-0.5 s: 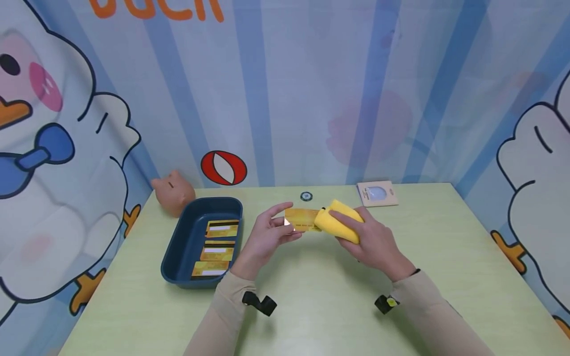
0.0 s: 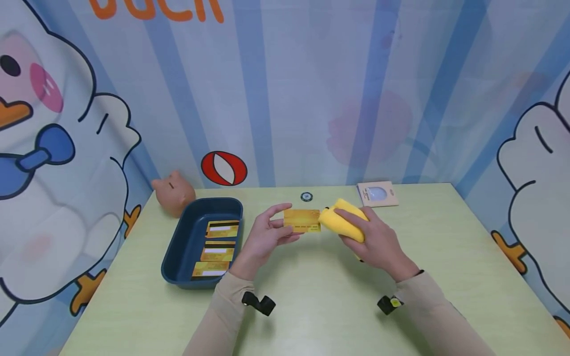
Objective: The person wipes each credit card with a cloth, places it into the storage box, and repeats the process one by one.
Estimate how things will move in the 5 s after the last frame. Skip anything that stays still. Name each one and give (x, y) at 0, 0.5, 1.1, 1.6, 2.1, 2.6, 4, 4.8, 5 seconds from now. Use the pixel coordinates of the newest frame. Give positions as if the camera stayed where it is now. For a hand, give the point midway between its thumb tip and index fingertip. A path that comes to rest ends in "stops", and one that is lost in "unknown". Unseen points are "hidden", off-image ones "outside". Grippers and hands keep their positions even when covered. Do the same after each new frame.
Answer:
folded yellow cloth: (344, 221) (344, 218) (343, 215) (341, 216) (335, 215) (317, 223) (315, 223) (323, 222) (326, 220)
left hand: (291, 213) (292, 215) (297, 221) (303, 225) (302, 219) (307, 219) (302, 216) (291, 214) (289, 214)
right hand: (334, 221) (334, 219) (333, 216) (331, 217) (326, 216) (311, 224) (307, 226) (314, 224) (317, 223)

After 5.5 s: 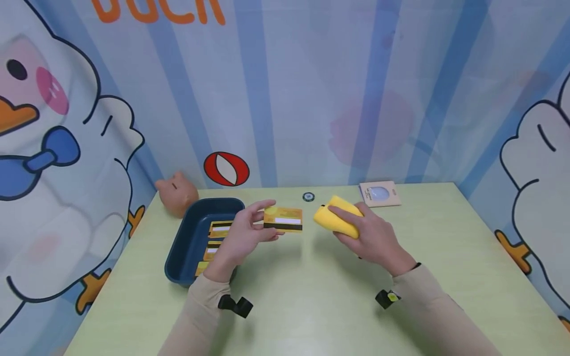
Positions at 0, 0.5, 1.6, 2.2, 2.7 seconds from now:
gold credit card: (283, 220) (245, 218) (214, 262) (214, 268) (217, 268)
folded yellow cloth: (338, 218) (354, 221) (372, 228) (383, 236) (386, 237)
left hand: (277, 212) (241, 207) (214, 250) (217, 255) (227, 257)
right hand: (329, 219) (343, 220) (360, 225) (374, 229) (375, 233)

